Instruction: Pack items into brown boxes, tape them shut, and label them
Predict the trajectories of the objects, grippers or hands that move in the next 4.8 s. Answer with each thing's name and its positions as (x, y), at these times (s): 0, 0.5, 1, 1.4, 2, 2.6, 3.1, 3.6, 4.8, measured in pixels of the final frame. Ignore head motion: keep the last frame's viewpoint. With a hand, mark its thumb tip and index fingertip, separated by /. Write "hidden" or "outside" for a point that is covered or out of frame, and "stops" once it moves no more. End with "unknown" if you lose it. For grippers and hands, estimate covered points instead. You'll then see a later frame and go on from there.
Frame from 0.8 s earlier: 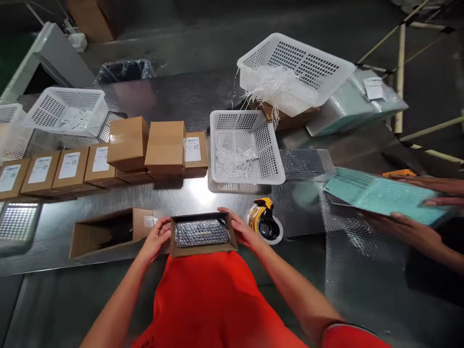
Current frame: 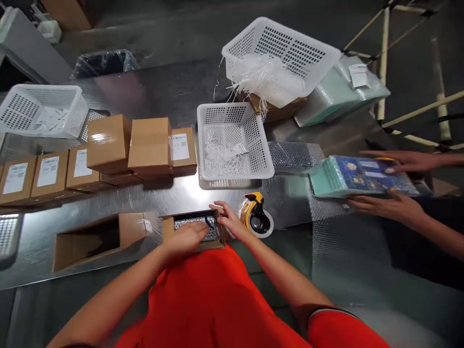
small brown cardboard box: (193, 234) (194, 232) (195, 231) (194, 234) (194, 230) (189, 231) (186, 236) (185, 235) (181, 227)
bubble-wrapped dark item: (196, 229) (199, 228) (200, 228) (198, 230) (197, 227) (185, 231) stops
left hand: (199, 236)/(207, 233) (204, 228)/(210, 221) (199, 222)/(199, 223) (187, 225)/(191, 223) (207, 230)/(205, 216) (177, 225)/(163, 207) (174, 232)/(160, 210) unknown
right hand: (218, 220)/(214, 206) (216, 220)/(213, 210) (217, 220)/(213, 211) (216, 221)/(213, 211) (217, 221)/(213, 211) (199, 220)/(206, 207) (198, 230)/(202, 204) (199, 227)/(205, 206) (165, 244)/(160, 249)

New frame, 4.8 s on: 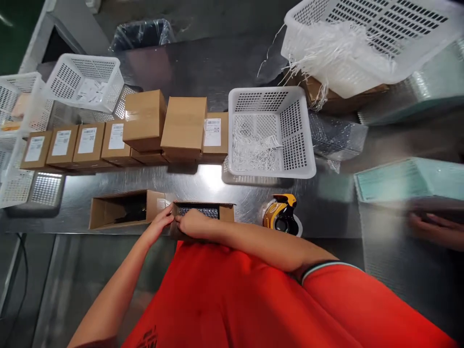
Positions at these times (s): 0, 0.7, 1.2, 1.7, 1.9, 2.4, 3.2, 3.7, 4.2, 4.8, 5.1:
small brown cardboard box: (204, 215) (205, 219) (208, 223) (209, 219) (208, 220) (202, 216) (209, 221) (213, 221) (217, 214) (205, 214) (205, 214)
yellow tape dispenser: (281, 216) (281, 216) (281, 216) (281, 216) (281, 216) (281, 216) (281, 216) (279, 229) (227, 230) (231, 229) (233, 231)
left hand: (177, 215)/(179, 201) (196, 216)/(175, 192) (195, 235)/(193, 221) (201, 221)/(197, 209) (203, 235)/(207, 208) (206, 233)/(205, 201) (205, 235)/(203, 205) (209, 236)/(209, 207) (214, 228)/(213, 205) (163, 204)/(164, 199) (196, 207)/(201, 217)
right hand: (185, 227)/(180, 230) (218, 220)/(227, 193) (223, 223)/(226, 219) (220, 218)/(227, 216) (222, 218)/(227, 218) (210, 206)/(210, 204) (247, 208)/(253, 204) (285, 242)/(277, 237) (240, 216)/(252, 231) (237, 219)/(250, 232) (238, 223)/(253, 233)

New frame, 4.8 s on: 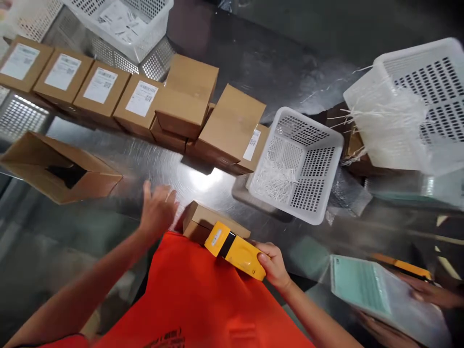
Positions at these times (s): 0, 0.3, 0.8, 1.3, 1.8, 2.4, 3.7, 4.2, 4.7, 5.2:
small brown cardboard box: (209, 224) (209, 224) (209, 224) (209, 224) (209, 224) (209, 224) (209, 224) (209, 224) (201, 221) (197, 221)
yellow tape dispenser: (236, 250) (236, 254) (238, 257) (239, 256) (241, 256) (239, 255) (232, 250) (217, 242) stops
left hand: (175, 202)/(175, 195) (221, 225)/(219, 236) (223, 240)/(224, 235) (222, 238)/(223, 233) (223, 236)/(223, 233) (218, 232)/(215, 236) (191, 218)/(193, 219) (175, 206)/(175, 205) (187, 212)/(188, 198) (175, 222)/(183, 206)
right hand: (258, 254)/(260, 265) (260, 259)/(263, 268) (262, 263)/(261, 271) (261, 260)/(263, 270) (265, 260)/(265, 269) (264, 262)/(262, 272) (252, 257)/(262, 268) (224, 238)/(237, 256) (222, 239)/(240, 255) (225, 237)/(241, 254)

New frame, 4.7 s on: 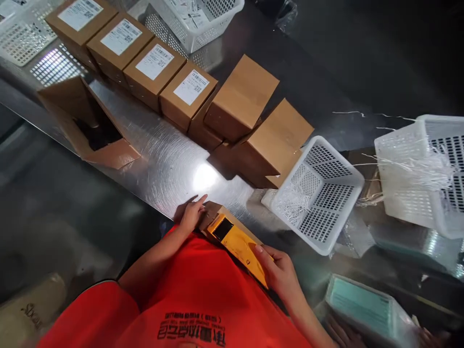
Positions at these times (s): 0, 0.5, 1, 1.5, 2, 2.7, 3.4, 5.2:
small brown cardboard box: (218, 222) (215, 221) (222, 223) (232, 232) (238, 238) (241, 237) (242, 243) (227, 234)
yellow tape dispenser: (237, 246) (237, 245) (241, 243) (244, 248) (272, 275) (266, 275) (285, 288) (244, 281)
left hand: (202, 210)/(206, 196) (190, 216)/(200, 203) (207, 229)/(210, 203) (219, 209)/(223, 202) (217, 208)/(218, 201) (226, 201)/(214, 205) (242, 209)/(229, 199) (219, 268)/(248, 273)
right hand: (253, 246)/(265, 267) (256, 245)/(265, 266) (258, 244)/(266, 265) (258, 248)/(262, 268) (282, 272)/(282, 290) (274, 271)/(273, 287) (295, 292)/(299, 304) (256, 280)/(252, 282)

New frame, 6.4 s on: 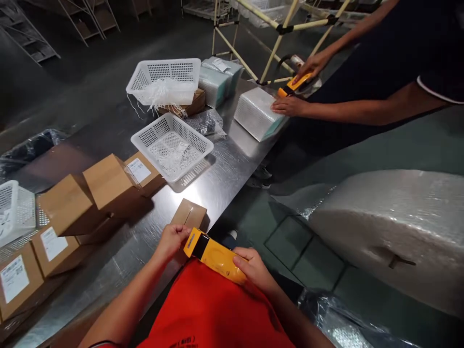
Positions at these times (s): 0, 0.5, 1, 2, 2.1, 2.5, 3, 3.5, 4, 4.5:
small brown cardboard box: (188, 222) (188, 222) (185, 230) (176, 223) (173, 222) (181, 224) (187, 225) (170, 226) (188, 232) (186, 233)
yellow tape dispenser: (215, 256) (207, 246) (211, 245) (208, 244) (207, 242) (215, 246) (214, 252) (203, 242) (208, 244) (206, 247)
left hand: (185, 224)/(183, 230) (161, 210)/(159, 215) (171, 218)/(169, 217) (169, 232)/(146, 208) (165, 229)/(147, 207) (170, 226)/(161, 212) (191, 248)/(172, 215) (158, 233)/(153, 218) (181, 251)/(164, 219) (169, 234)/(166, 229)
right hand: (233, 255)/(240, 268) (212, 240)/(224, 254) (219, 243)/(230, 255) (217, 242)/(225, 251) (216, 239)/(224, 249) (222, 241)/(231, 254) (225, 246)/(232, 257) (216, 239)/(225, 250) (216, 234)/(224, 246) (214, 238)/(226, 249)

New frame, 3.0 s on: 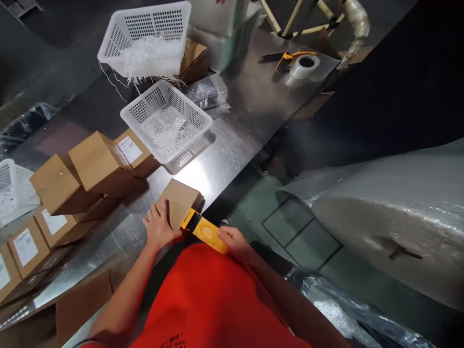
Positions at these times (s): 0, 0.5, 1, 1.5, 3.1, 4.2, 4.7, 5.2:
small brown cardboard box: (179, 206) (163, 206) (180, 213) (180, 214) (181, 211) hidden (26, 218) (23, 218)
yellow tape dispenser: (206, 232) (195, 222) (199, 225) (197, 227) (225, 223) (226, 149) stops
brown box with dark item inside: (62, 315) (62, 315) (62, 315) (62, 315) (62, 315) (62, 315) (62, 315) (68, 306)
left hand: (183, 228)/(164, 196) (149, 213)/(147, 198) (172, 231)/(156, 199) (161, 214)/(161, 208) (171, 183)/(169, 191) unknown
right hand: (215, 229)/(221, 239) (207, 222)/(216, 232) (206, 217)/(214, 229) (204, 221)/(215, 232) (220, 218)/(224, 227) (201, 184)/(200, 174) unknown

